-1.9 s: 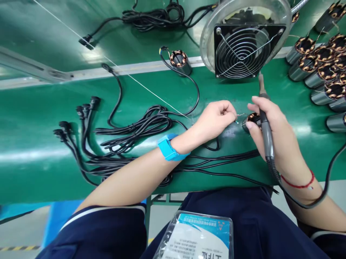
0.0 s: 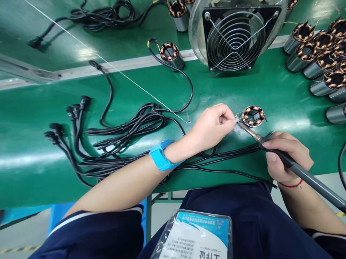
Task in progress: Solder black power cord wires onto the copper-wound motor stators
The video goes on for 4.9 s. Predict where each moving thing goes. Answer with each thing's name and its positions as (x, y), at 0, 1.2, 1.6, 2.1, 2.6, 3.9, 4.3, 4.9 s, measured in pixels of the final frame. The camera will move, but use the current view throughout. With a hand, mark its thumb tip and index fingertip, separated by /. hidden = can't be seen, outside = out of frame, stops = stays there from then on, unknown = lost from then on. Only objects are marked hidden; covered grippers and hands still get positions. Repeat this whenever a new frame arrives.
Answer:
soldering iron: (287, 160) (279, 131) (273, 127) (268, 125) (272, 132) (282, 162) (280, 161) (271, 135)
left hand: (193, 122)/(192, 124) (192, 121)/(193, 121) (193, 120)/(194, 120) (199, 119)/(203, 123) (190, 120)/(195, 124) (193, 119)/(194, 120) stops
right hand: (226, 151)/(225, 145) (216, 123)/(216, 96) (210, 121)/(214, 96) (205, 122)/(207, 95) (216, 124)/(208, 101) (226, 151)/(227, 144) (224, 150)/(225, 143) (216, 127)/(217, 103)

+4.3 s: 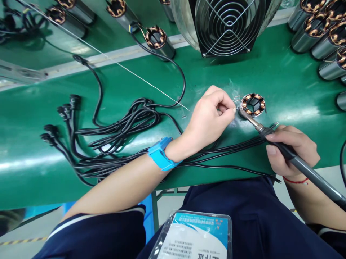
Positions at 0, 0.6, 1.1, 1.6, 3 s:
soldering iron: (291, 155) (281, 126) (272, 109) (266, 114) (289, 95)
copper-wound motor stator: (252, 106) (253, 107) (256, 105) (252, 112) (200, 43)
copper-wound motor stator: (159, 42) (159, 42) (159, 42) (159, 42) (185, 13)
black power cord: (131, 125) (132, 125) (132, 126) (133, 126) (143, 116)
left hand: (191, 109)/(193, 112) (190, 109)/(193, 112) (195, 111)/(194, 108) (200, 107)/(194, 112) (135, 50)/(125, 34)
right hand: (226, 144)/(226, 137) (216, 120)/(216, 91) (208, 113)/(205, 87) (203, 120)/(204, 96) (227, 106)/(233, 84)

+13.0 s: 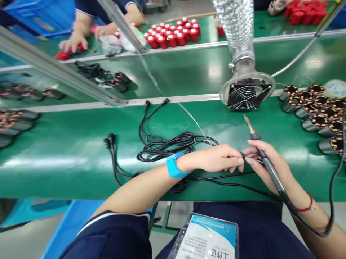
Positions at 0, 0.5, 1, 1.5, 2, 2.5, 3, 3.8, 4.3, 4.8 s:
soldering iron: (268, 164) outside (303, 121) (271, 142) (267, 145) (274, 144) (263, 147) (256, 147) (274, 146) (319, 166)
copper-wound motor stator: hidden hidden (304, 107) (253, 142) (254, 143) (254, 142) (250, 145) (246, 147) (254, 144) (254, 144)
black power cord: (168, 146) (166, 150) (162, 144) (162, 144) (162, 144) (162, 144) (162, 144) (162, 144) (160, 149) (166, 151)
left hand: (205, 160)/(201, 170) (197, 154)/(196, 151) (204, 160)/(199, 163) (201, 143)/(206, 140) (200, 145)/(199, 146) (201, 141)/(200, 144) (203, 134)/(197, 141) (204, 138)/(199, 143) (207, 168)/(207, 163) (207, 157)/(203, 160)
right hand: (211, 157)/(209, 141) (274, 155)/(272, 142) (250, 110)/(246, 104) (216, 146)/(214, 134) (210, 147)/(218, 130) (216, 143)/(226, 127) (210, 150)/(215, 129) (207, 155)/(208, 136) (223, 146)/(227, 124) (246, 148)/(259, 133)

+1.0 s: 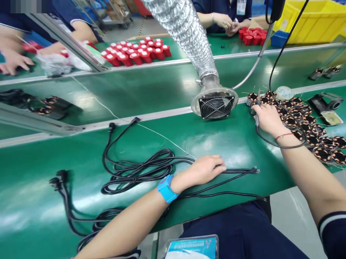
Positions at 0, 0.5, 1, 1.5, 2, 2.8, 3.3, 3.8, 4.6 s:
soldering iron: (255, 117) (234, 139) (233, 141) (237, 139) (230, 143) (225, 145) (237, 141) (265, 151) (257, 152)
copper-wound motor stator: (254, 105) (224, 140) (225, 141) (225, 140) (222, 143) (219, 146) (226, 142) stops
black power cord: (143, 169) (143, 169) (143, 169) (143, 169) (143, 169) (143, 169) (143, 164) (151, 162) (156, 163)
left hand: (186, 166)/(183, 170) (182, 150)/(186, 146) (181, 152)/(180, 153) (181, 148)/(181, 151) (181, 142)/(177, 150) (182, 146)/(179, 151) (191, 173)/(190, 169) (188, 163)/(185, 166) (193, 152)/(197, 159)
right hand: (218, 113)/(214, 108) (194, 151)/(190, 139) (190, 153)/(194, 135) (194, 148)/(200, 131) (190, 155)/(191, 135) (189, 160)/(186, 142) (201, 149)/(199, 129) (217, 147)/(224, 133) (208, 151)/(214, 134)

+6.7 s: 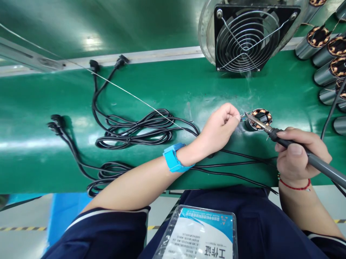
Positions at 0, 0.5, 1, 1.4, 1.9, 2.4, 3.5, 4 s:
soldering iron: (303, 153) (301, 151) (303, 140) (279, 128) (279, 130) (286, 130) (305, 166) (299, 165)
right hand: (248, 144)/(236, 134) (251, 144)/(247, 128) (230, 128)/(245, 94) (218, 116)/(218, 92) (211, 119)/(218, 93) (213, 119)/(223, 90) (242, 151)/(241, 142) (238, 151)/(238, 143)

